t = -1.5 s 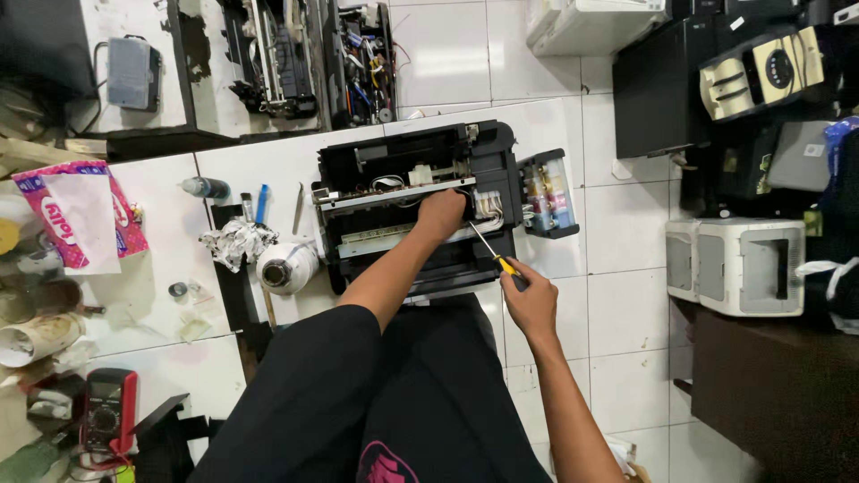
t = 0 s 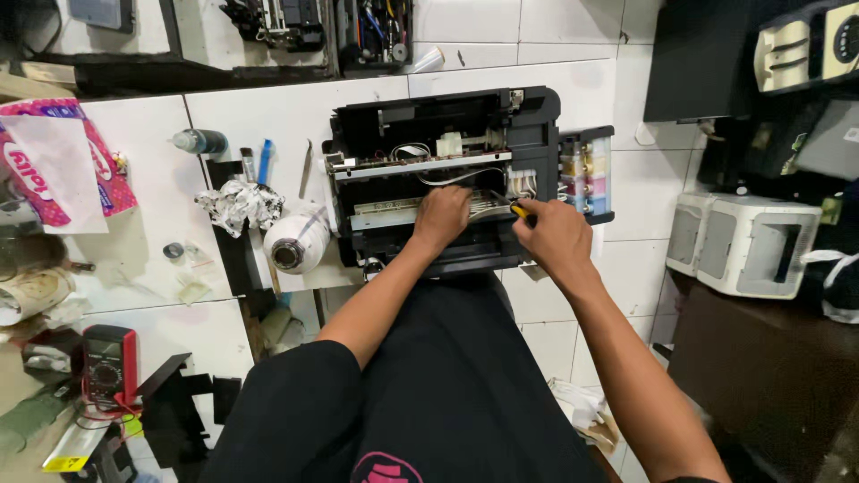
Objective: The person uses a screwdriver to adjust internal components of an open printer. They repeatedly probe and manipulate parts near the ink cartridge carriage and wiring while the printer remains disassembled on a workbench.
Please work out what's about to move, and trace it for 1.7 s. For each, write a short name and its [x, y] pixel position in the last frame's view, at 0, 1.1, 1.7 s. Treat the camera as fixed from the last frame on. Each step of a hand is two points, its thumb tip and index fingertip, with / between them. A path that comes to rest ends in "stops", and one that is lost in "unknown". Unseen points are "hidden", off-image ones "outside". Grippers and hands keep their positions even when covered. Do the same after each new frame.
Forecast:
yellow and black screwdriver: [515, 209] [516, 206] [526, 224]
right hand: [522, 221]/[521, 206] [521, 220]/[522, 203] [531, 238]/[532, 219]

